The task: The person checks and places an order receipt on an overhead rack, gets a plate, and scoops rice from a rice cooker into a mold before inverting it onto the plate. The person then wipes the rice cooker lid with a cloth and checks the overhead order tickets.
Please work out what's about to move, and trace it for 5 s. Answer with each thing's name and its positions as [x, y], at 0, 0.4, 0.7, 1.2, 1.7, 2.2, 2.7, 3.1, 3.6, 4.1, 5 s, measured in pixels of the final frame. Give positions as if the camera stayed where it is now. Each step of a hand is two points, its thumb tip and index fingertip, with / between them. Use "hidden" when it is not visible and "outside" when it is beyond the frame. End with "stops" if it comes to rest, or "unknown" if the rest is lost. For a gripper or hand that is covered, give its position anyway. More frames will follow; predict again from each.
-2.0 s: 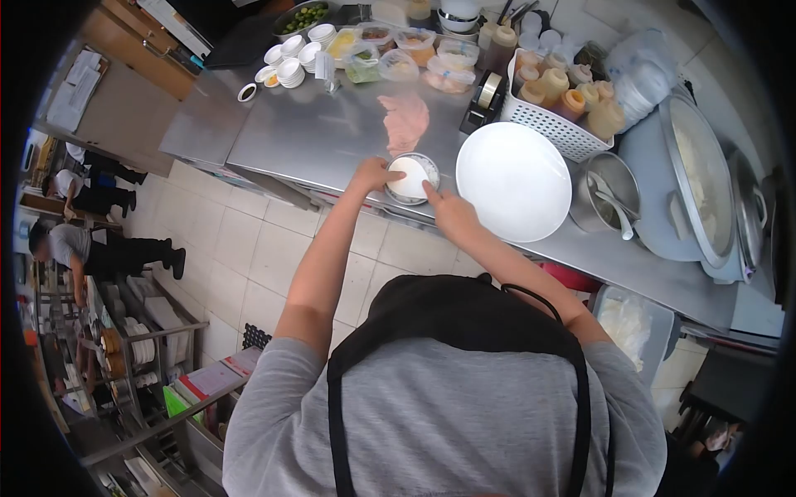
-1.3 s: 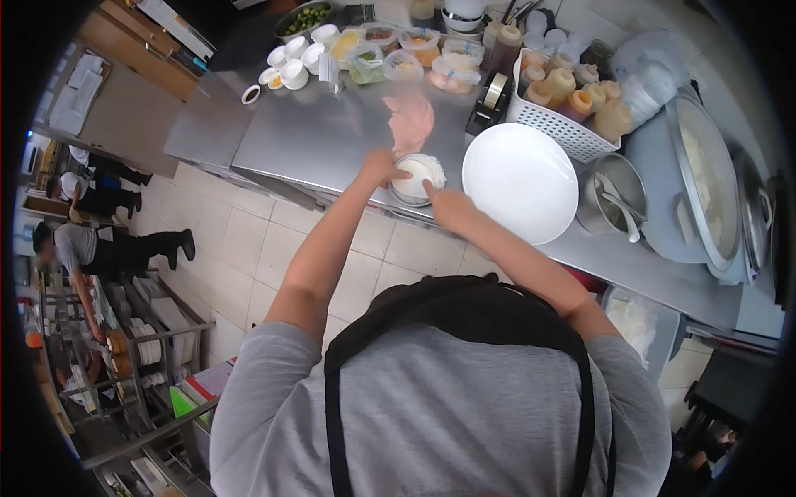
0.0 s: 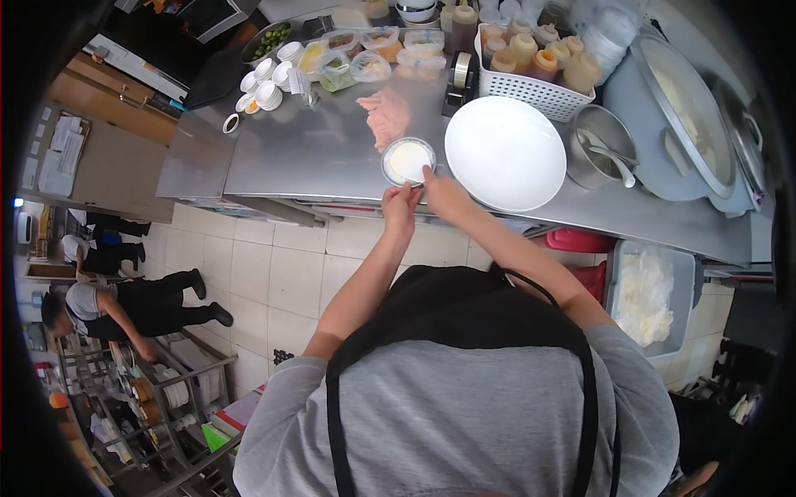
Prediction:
round metal rice mold: [408, 163] [402, 159] [459, 134] [513, 138] [416, 154] [432, 161] [443, 140] [432, 125] [423, 89] [491, 26] [621, 24]
metal mold base disc: hidden hidden hidden [521, 165] [508, 148] [434, 164] [446, 146] [436, 130] [427, 94] [493, 31] [621, 27]
white plastic rice paddle: [414, 165] [524, 130] [591, 165] [573, 142] [488, 126] [555, 139] [577, 148] [634, 171] [724, 336] [741, 309] [757, 251]
white round plate: [505, 154] [505, 154] [505, 154] [505, 154] [505, 154] [505, 154] [512, 155] [555, 181] [698, 279] [734, 268] [745, 224]
left hand: [406, 179]/[403, 183] [388, 167]/[391, 168] [440, 134]/[440, 133] [514, 161]/[510, 131] [402, 165]/[400, 163] [413, 175]/[420, 173] [425, 155]/[442, 155] [411, 139]/[426, 145] [411, 106]/[431, 110] [484, 34]/[486, 42] [622, 28]/[618, 38]
right hand: [429, 184]/[428, 167] [543, 156]/[535, 142] [601, 194]/[597, 179] [563, 168]/[570, 158] [512, 156]/[511, 144] [555, 165]/[569, 160] [568, 173]/[579, 165] [615, 207]/[620, 192] [706, 328]/[706, 325] [733, 294]/[733, 296] [754, 246]/[750, 246]

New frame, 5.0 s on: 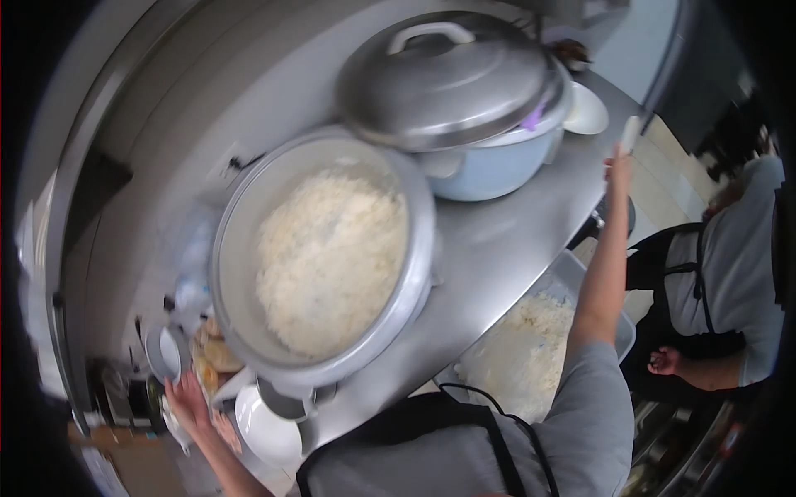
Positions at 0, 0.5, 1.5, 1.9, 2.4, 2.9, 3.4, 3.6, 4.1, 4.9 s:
round metal rice mold: [168, 353] [183, 319] [179, 314] [178, 311] [178, 312] [185, 306] [249, 283] [232, 286] [179, 309] [184, 307]
metal mold base disc: [170, 353] [187, 322] [178, 318] [179, 317] [178, 318] [184, 312] hidden hidden hidden hidden
white plastic rice paddle: [628, 137] [293, 228] [285, 244] [283, 248] [301, 270] [307, 323] [214, 269] [209, 270] [291, 262] [297, 318]
left hand: [165, 379]/[177, 372] [188, 347]/[189, 336] [200, 335]/[186, 331] [199, 332]/[186, 327] [197, 333]/[186, 327] [202, 328]/[190, 323] [230, 289]/[250, 279] [213, 295]/[233, 286] [188, 329]/[186, 322] [196, 327]/[189, 321]
right hand: [617, 142]/[613, 146] [328, 213]/[314, 203] [252, 276]/[253, 273] [286, 278]/[288, 275] [286, 304]/[291, 301] [314, 323]/[321, 311] [217, 248]/[206, 237] [223, 252]/[212, 243] [300, 278]/[302, 277] [307, 314]/[313, 312]

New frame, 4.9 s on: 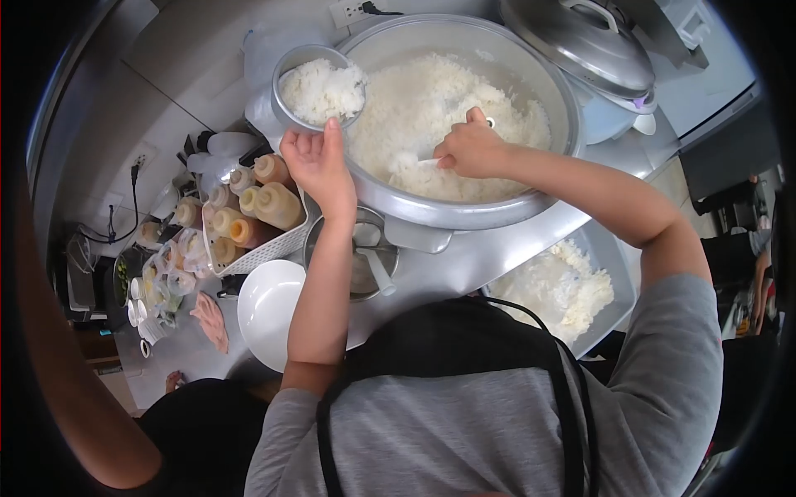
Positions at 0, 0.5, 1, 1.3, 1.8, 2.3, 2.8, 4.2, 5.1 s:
round metal rice mold: [320, 89] [326, 87] [473, 102] [473, 82] [470, 80] [455, 71] [462, 82] [476, 54] [468, 51]
white plastic rice paddle: [429, 164] [495, 168] [506, 58] [494, 30] [503, 52] [555, 83] [502, 81] [577, 37] [521, 34]
left hand: [331, 119]/[304, 117] [325, 112]/[306, 112] [459, 98]/[451, 104] [455, 82]/[457, 88] [441, 77]/[443, 81] [432, 75]/[437, 76] [439, 76]/[443, 79] [456, 61]/[458, 61] [452, 68]/[447, 65]
right hand: [449, 161]/[451, 162] [529, 161]/[521, 156] [540, 57]/[543, 53] [546, 55]/[526, 30] [571, 61]/[541, 43] [601, 86]/[572, 75] [555, 104]/[529, 80] [585, 80]/[585, 51] [544, 78]/[538, 45]

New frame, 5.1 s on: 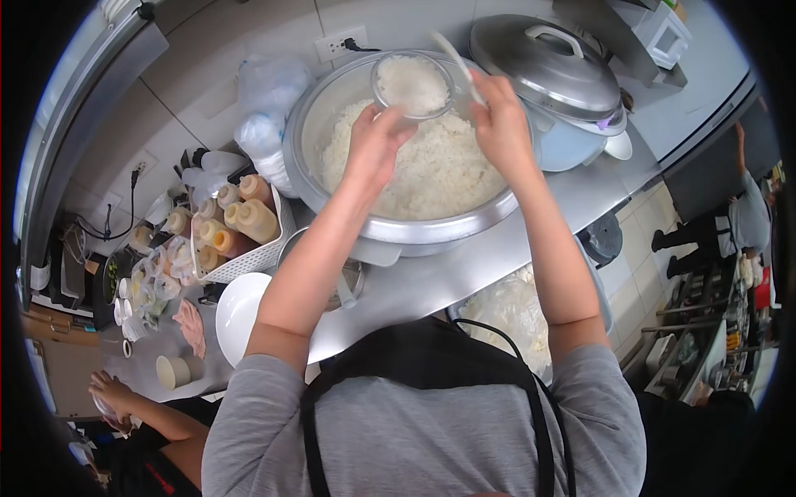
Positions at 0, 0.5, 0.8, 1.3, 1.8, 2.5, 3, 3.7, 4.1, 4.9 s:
round metal rice mold: [413, 84] [402, 90] [381, 86] [317, 114] [244, 321] [265, 322] [271, 321] [262, 329] [265, 322] [261, 318]
white plastic rice paddle: [458, 65] [442, 59] [395, 88] [449, 42] [358, 111] [265, 327] [270, 323] [260, 319] [271, 318] [309, 276]
left hand: [397, 100]/[397, 98] [380, 103]/[387, 102] [371, 100]/[374, 100] [293, 138]/[303, 130] [237, 335]/[238, 328] [240, 331]/[238, 332] [256, 328]/[247, 330] [235, 339]/[236, 341] [252, 344]/[253, 344] [239, 331]/[249, 330]
right hand: [480, 103]/[473, 72] [481, 95]/[466, 62] [417, 140]/[411, 105] [458, 101]/[459, 69] [392, 173]/[375, 142] [275, 347]/[265, 335] [279, 340]/[262, 329] [263, 334]/[256, 322] [272, 327]/[271, 319] [304, 291]/[301, 279]

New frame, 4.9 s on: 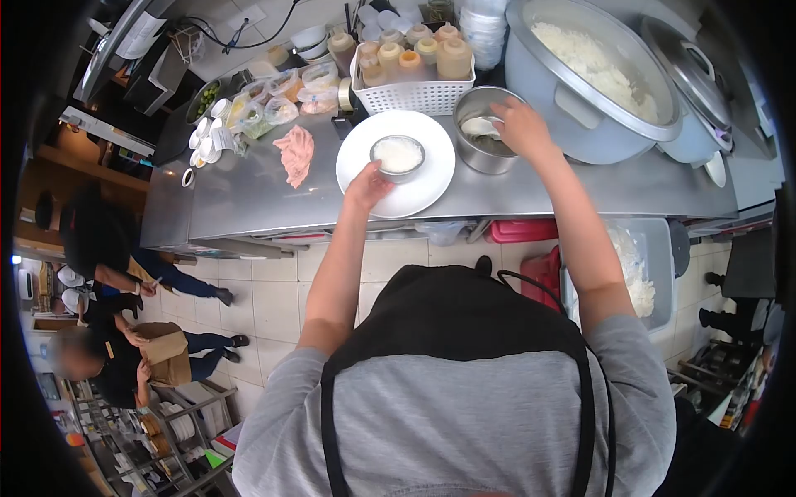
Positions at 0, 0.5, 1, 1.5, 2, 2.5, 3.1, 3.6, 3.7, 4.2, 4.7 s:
round metal rice mold: [397, 158] [396, 158] [332, 175] [361, 181] [485, 124] stops
metal mold base disc: hidden hidden [376, 160] [361, 185] [490, 128] hidden hidden hidden hidden hidden hidden
white plastic rice paddle: [483, 127] [494, 142] stops
white round plate: [396, 164] [396, 164] [396, 164] [397, 162] [443, 211] [643, 256] [663, 188] stops
left hand: [377, 155]/[383, 162] [409, 179]/[400, 154] [335, 188]/[325, 185] [340, 195]/[348, 192] [472, 106]/[470, 114] [463, 97]/[463, 88] [453, 83]/[435, 72] [433, 106]/[418, 102] [406, 92]/[389, 90] [313, 47]/[310, 43] [313, 30]/[299, 23]
right hand: [500, 122]/[499, 112] [445, 159]/[445, 155] [397, 169]/[396, 164] [444, 186]/[454, 203] [495, 237]/[485, 225] [653, 306]/[651, 296] [666, 220]/[666, 215] [673, 219]/[662, 221] [677, 229]/[668, 231] [682, 251]/[678, 250] [715, 238]/[710, 239]

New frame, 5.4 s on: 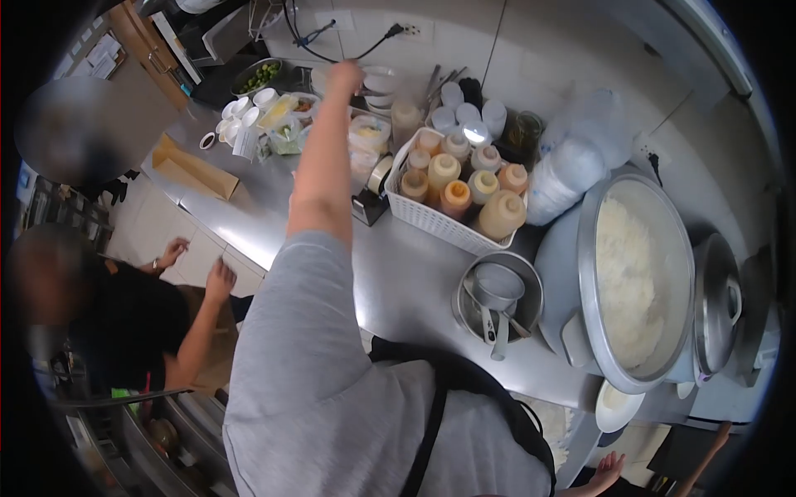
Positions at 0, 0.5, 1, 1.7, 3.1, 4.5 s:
pink cloth: [319, 217] [330, 232] [288, 236] [381, 280] [433, 274] [514, 386]
steel rice cooker lid: [718, 306] [718, 306] [718, 306] [718, 306] [694, 287] [650, 296]
left hand: [358, 70]/[355, 60] [334, 244]/[334, 224] [289, 239]/[282, 224] [390, 281]/[394, 274] [442, 261]/[441, 245] [503, 385]/[509, 380]
right hand: [624, 456]/[624, 451] [634, 441]/[634, 438] [647, 433]/[647, 428] [666, 453]/[669, 446] [740, 296]/[745, 288] [540, 406]/[535, 403]

